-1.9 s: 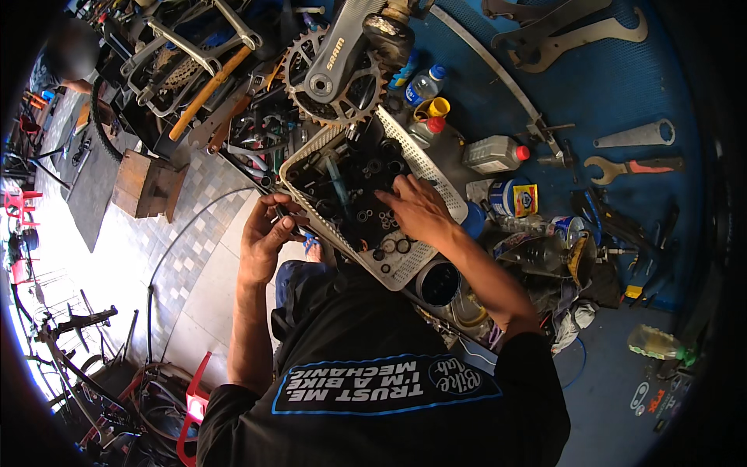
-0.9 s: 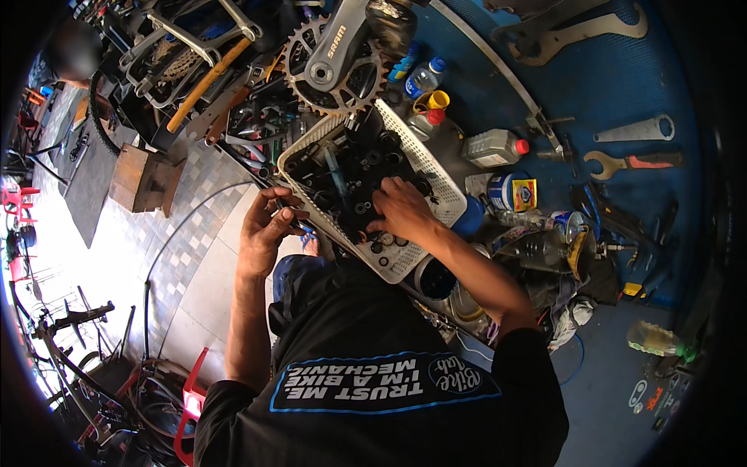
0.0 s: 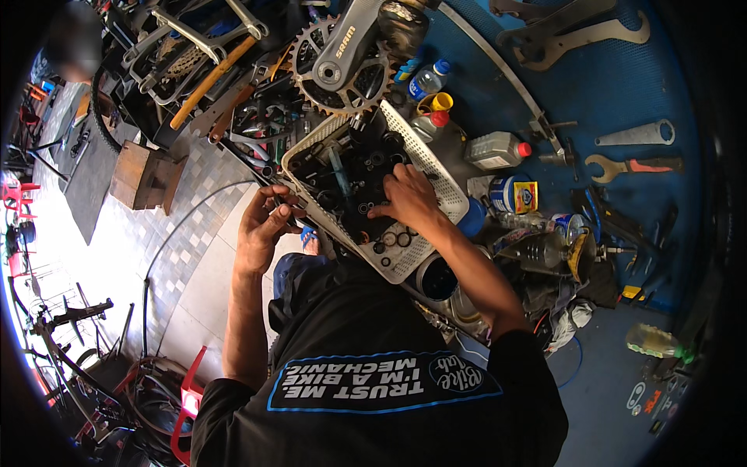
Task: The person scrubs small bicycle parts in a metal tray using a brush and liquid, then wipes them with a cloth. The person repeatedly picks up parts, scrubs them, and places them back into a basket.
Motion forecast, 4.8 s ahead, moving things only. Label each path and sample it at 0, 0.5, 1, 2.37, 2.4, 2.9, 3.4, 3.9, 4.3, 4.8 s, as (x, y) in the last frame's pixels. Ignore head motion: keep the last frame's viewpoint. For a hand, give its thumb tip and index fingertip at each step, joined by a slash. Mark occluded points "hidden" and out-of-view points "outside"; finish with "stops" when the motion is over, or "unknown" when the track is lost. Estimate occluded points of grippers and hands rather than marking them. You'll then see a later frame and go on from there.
right hand: (371, 217)/(391, 195) (371, 220)/(386, 191) (379, 214)/(397, 187) (387, 221)/(395, 203) (391, 219)/(394, 204) (405, 227)/(383, 212) (401, 226)/(381, 213) (397, 212)/(372, 199) (402, 226)/(374, 208) (404, 223)/(382, 203)

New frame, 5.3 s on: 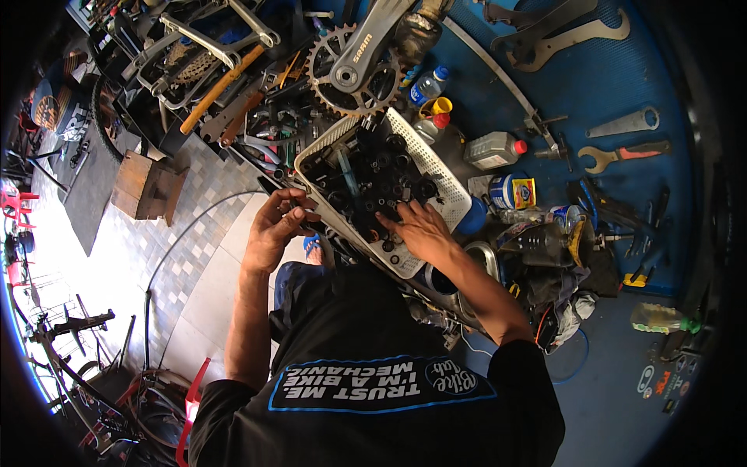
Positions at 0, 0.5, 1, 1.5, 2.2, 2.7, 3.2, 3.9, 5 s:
black and silver bearing ring: (293, 207) (304, 209) (315, 215) (320, 213) (340, 195) (369, 213) stops
thin blue seal ring: hidden hidden hidden hidden (394, 160) (411, 201) (399, 205) (404, 208) (400, 212)
left hand: (300, 209)/(303, 194) (300, 206)/(306, 188) (308, 212)/(314, 193) (309, 209)/(319, 187) (352, 177)/(357, 174) (386, 198)/(388, 196) (382, 196)/(385, 190) (386, 187)/(395, 192) (386, 188)/(386, 195)
right hand: (405, 229)/(380, 215) (399, 224)/(383, 208) (375, 151)/(373, 138) (365, 124)/(369, 117) (409, 161)/(410, 165) (431, 204)/(431, 193) (416, 205)/(413, 194) (426, 196)/(416, 191) (417, 200)/(412, 197)

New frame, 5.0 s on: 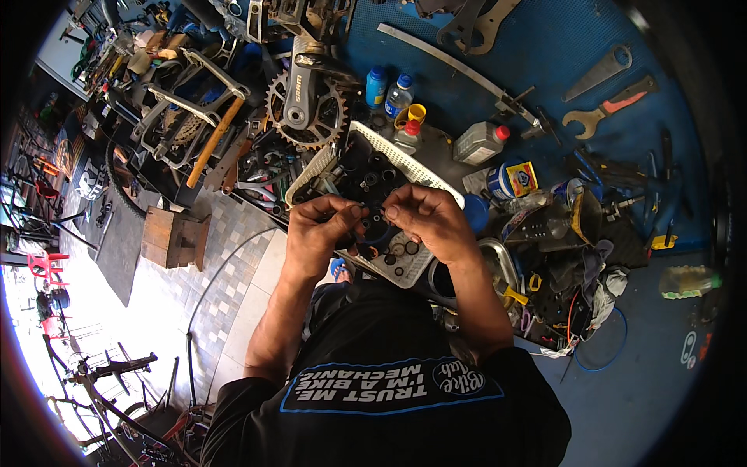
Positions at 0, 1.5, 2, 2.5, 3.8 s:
black and silver bearing ring: (345, 237) hidden hidden hidden (357, 225)
thin blue seal ring: (373, 226) (377, 226) (379, 227) (380, 221) (385, 198)
left hand: (355, 207)/(359, 213) (365, 211)/(367, 209) (367, 214)/(363, 216) (371, 214)/(376, 206) (360, 194)/(366, 192)

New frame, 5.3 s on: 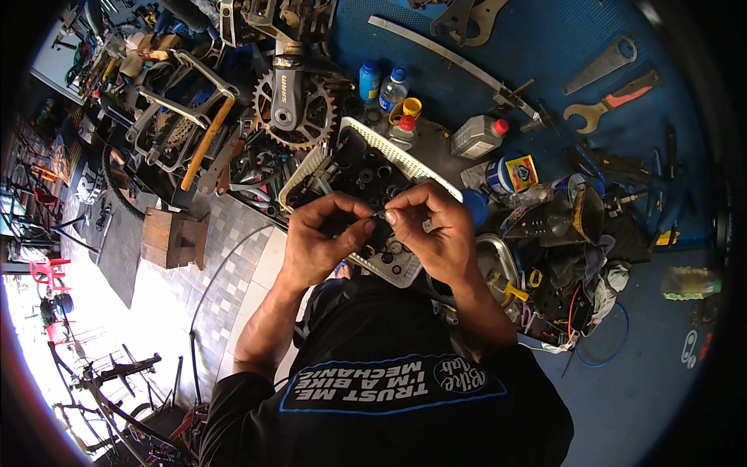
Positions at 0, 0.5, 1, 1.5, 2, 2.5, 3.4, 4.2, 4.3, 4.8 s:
thin blue seal ring: (379, 222) (376, 223) (376, 223) (375, 222) (382, 217) (376, 218) (384, 210) (374, 209) stops
left hand: (370, 226)/(366, 216) (368, 229)/(363, 222) (365, 224)/(363, 219) (359, 219)/(360, 212) (363, 223)/(361, 214) (369, 225)/(360, 218) (357, 213)/(366, 201) (366, 216)/(359, 209) stops
right hand: (387, 217)/(391, 210) (386, 219)/(389, 211) (386, 222)/(388, 211) (383, 222)/(386, 213) (393, 211)/(399, 204) (388, 218)/(386, 211) (399, 200)/(401, 196) (385, 213)/(389, 199) stops

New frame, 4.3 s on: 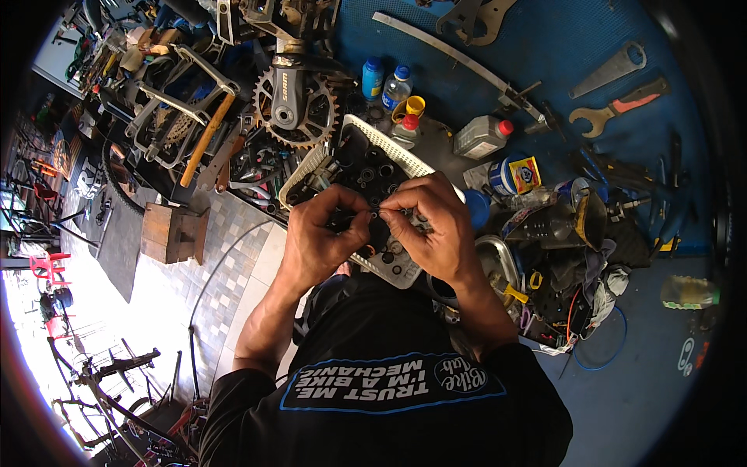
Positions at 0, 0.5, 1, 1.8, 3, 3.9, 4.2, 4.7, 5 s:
black and silver bearing ring: (340, 219) (337, 218) (336, 218) (329, 218) hidden hidden hidden hidden (355, 229)
thin blue seal ring: (376, 211) (377, 207) (380, 208) (378, 213) (388, 243) (383, 244) (385, 236) (392, 215) (394, 202)
left hand: (366, 218)/(358, 212) (365, 214)/(359, 208) (367, 216)/(362, 205) (357, 209)/(349, 199) (373, 241)/(373, 234) (364, 244)/(357, 244) (372, 243)/(365, 232) (369, 246)/(380, 243) (342, 213)/(355, 193)
right hand: (386, 215)/(390, 203) (387, 213)/(392, 200) (389, 218)/(396, 211) (391, 223)/(402, 195) (395, 240)/(406, 237) (401, 251)/(403, 246) (402, 245)/(404, 239) (406, 230)/(407, 198) (410, 204)/(410, 187)

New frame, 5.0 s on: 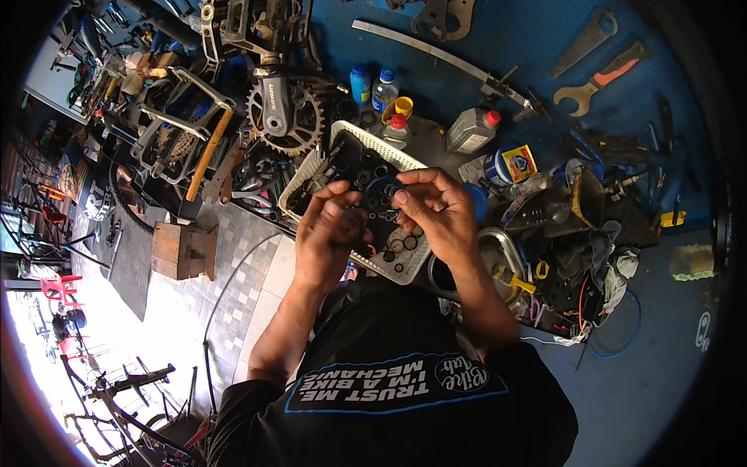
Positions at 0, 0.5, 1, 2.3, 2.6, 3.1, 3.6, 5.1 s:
black and silver bearing ring: (349, 225) (352, 221) (357, 223) (355, 200) (347, 200) (360, 201) stops
thin blue seal ring: (384, 196) (401, 198) (371, 216) (370, 199) stops
left hand: (335, 210)/(348, 191) (346, 207)/(358, 194) (338, 190)/(364, 200) (349, 208)/(361, 200) (350, 211)/(354, 207) (363, 220)/(359, 214) (363, 215)/(360, 212) (363, 210)/(365, 201)
right hand: (399, 197)/(399, 180) (415, 191)/(415, 183) (384, 212)/(385, 206) (388, 195)/(388, 184) (384, 208)/(384, 194) (381, 214)/(380, 209) (382, 213)/(380, 210) (381, 200)/(385, 198)

